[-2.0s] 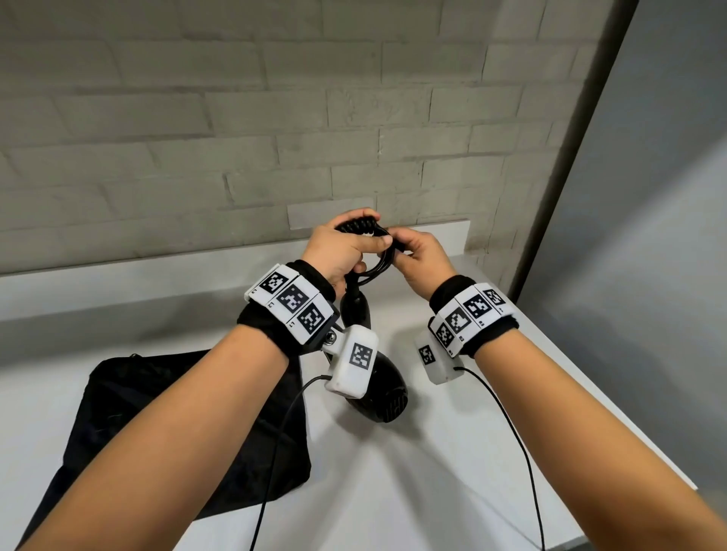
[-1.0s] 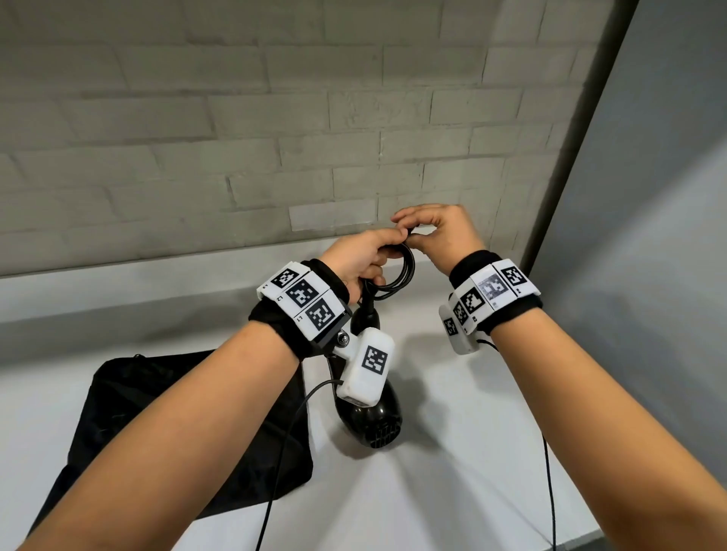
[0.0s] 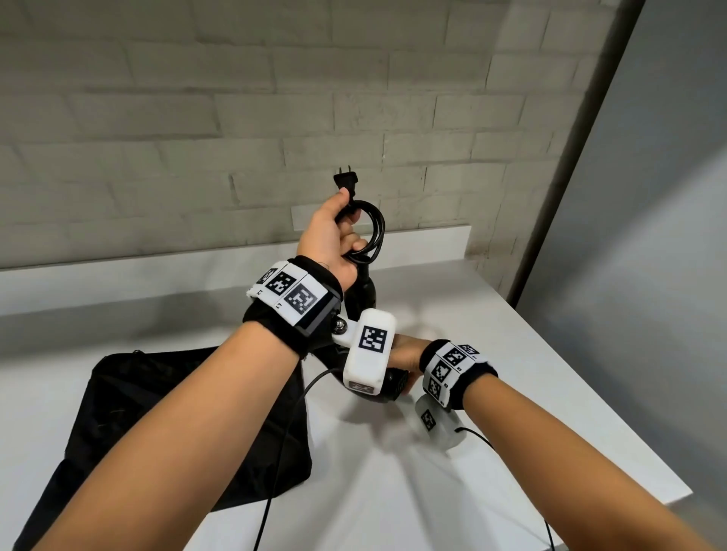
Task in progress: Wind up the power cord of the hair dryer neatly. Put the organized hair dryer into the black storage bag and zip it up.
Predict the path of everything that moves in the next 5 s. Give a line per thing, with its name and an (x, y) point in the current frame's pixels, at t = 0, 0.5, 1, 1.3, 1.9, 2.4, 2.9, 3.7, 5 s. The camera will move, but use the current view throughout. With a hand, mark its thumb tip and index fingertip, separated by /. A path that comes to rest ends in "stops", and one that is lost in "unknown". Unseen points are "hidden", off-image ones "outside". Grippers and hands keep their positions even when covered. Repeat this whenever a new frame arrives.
black hair dryer with cord: (359, 307) (395, 307) (453, 315) (459, 331) (463, 350) (458, 350) (448, 346) (458, 350) (458, 350)
black zippered storage bag: (148, 403) (148, 403) (148, 403) (148, 403) (148, 403) (148, 403) (148, 403) (148, 403) (34, 473)
left hand: (348, 195)/(353, 206) (330, 217)/(337, 229) (362, 327)/(356, 336) (381, 348)/(375, 360) (394, 366)/(392, 383) (395, 376)/(368, 375) (391, 369)/(369, 379) (181, 382)/(182, 342) (180, 339)/(199, 337)
right hand: (361, 371)/(362, 357) (397, 334)/(411, 295) (464, 347)/(473, 290) (472, 358)/(476, 303) (482, 379)/(474, 322) (480, 378)/(469, 326) (450, 372)/(458, 329) (277, 354)/(270, 340) (261, 341)/(253, 338)

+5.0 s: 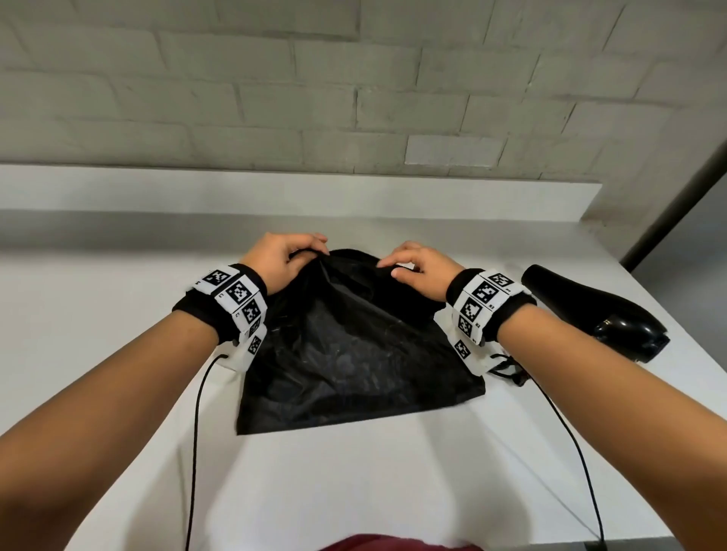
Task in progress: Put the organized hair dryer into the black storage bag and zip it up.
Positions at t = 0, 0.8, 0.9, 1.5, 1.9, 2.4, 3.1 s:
black zippered storage bag: (354, 347) (375, 308) (387, 309) (376, 272) (393, 279) (382, 286) (374, 302)
left hand: (311, 255)/(328, 257) (320, 285)/(322, 243) (332, 288)/(356, 253) (317, 269)/(312, 256) (316, 294)/(322, 282) (317, 303)/(310, 280) (312, 289)/(306, 273)
right hand: (390, 271)/(378, 267) (435, 253)/(411, 247) (446, 248)/(432, 230) (416, 276)/(411, 269) (454, 251)/(436, 236) (444, 284)/(419, 285) (427, 302)/(406, 277)

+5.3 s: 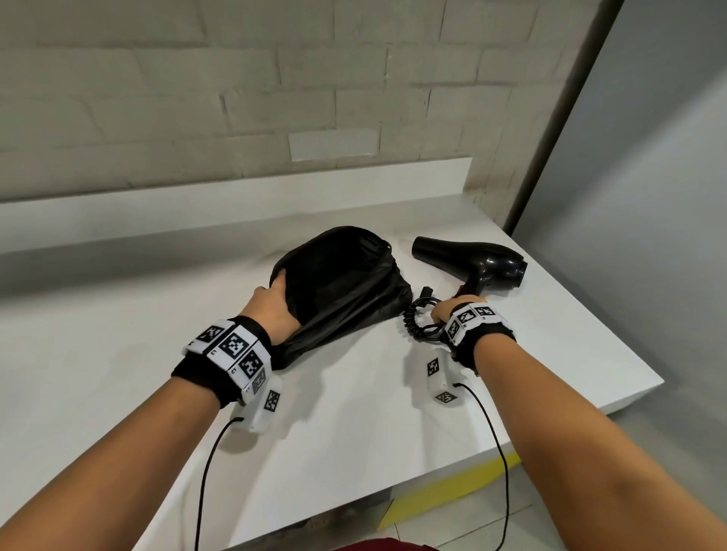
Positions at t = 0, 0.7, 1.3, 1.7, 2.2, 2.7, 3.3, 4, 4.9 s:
black hair dryer with cord: (477, 264) (495, 221) (421, 124) (395, 182) (386, 213) (382, 209) (374, 216) (369, 213) (404, 248)
black zippered storage bag: (341, 293) (346, 292) (363, 314) (364, 306) (365, 316) (365, 313) (364, 304) (373, 286) (377, 267)
left hand: (302, 318)/(282, 265) (295, 317)/(291, 263) (329, 320)/(336, 265) (322, 301)/(336, 253) (297, 293)/(316, 274) (294, 274)/(318, 248) (308, 229)/(330, 207) (312, 183)/(313, 169) (363, 273)/(359, 178)
right hand: (435, 314)/(452, 306) (460, 282)/(466, 280) (387, 237)/(407, 204) (390, 282)/(396, 239) (413, 291)/(409, 253) (414, 283)/(409, 249) (422, 274)/(405, 249) (425, 273)/(404, 237) (420, 281)/(398, 244)

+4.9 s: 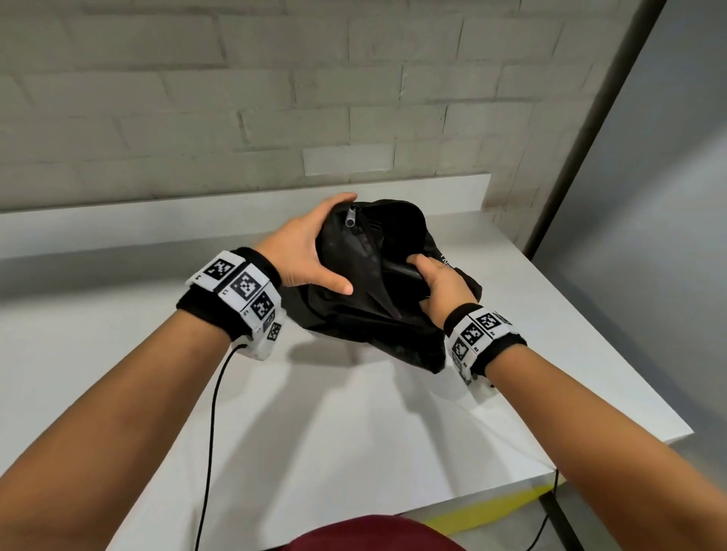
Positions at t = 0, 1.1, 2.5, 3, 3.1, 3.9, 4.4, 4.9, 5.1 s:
black zippered storage bag: (369, 290) (345, 287) (340, 279) (327, 292) (327, 294) (326, 296) (334, 295) (343, 302) (338, 300)
left hand: (352, 295)/(355, 198) (285, 189)/(293, 185) (308, 196)/(313, 196) (298, 235)/(309, 213) (299, 235)/(311, 219) (318, 227)/(335, 216) (285, 226)/(301, 223) (350, 224)/(351, 224) (313, 215)/(318, 214)
right hand: (420, 303)/(399, 265) (419, 296)/(411, 271) (367, 194)/(370, 190) (267, 211)/(268, 200) (272, 204)/(276, 195) (333, 203)/(333, 216) (387, 221)/(384, 230) (385, 228)/(386, 238) (434, 252)/(431, 261)

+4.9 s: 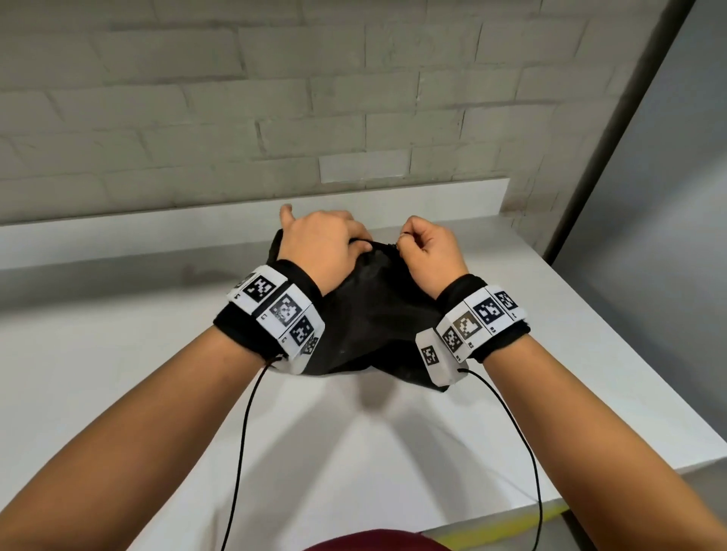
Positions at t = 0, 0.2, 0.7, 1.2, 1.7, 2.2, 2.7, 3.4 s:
black zippered storage bag: (361, 312) (356, 309) (344, 308) (345, 308) (329, 310) (336, 310) (343, 281) (344, 258)
left hand: (369, 234)/(370, 233) (332, 225)/(336, 223) (317, 229)/(321, 231) (314, 230)/(315, 230) (274, 277)/(272, 259) (275, 290)/(272, 256) (274, 253)/(276, 242) (290, 228)/(285, 231)
right hand: (403, 236)/(405, 248) (453, 260)/(450, 270) (420, 306)/(427, 308) (423, 267)/(409, 248) (424, 263)/(441, 253) (420, 260)/(414, 253) (419, 228)/(406, 224) (411, 223)/(396, 214)

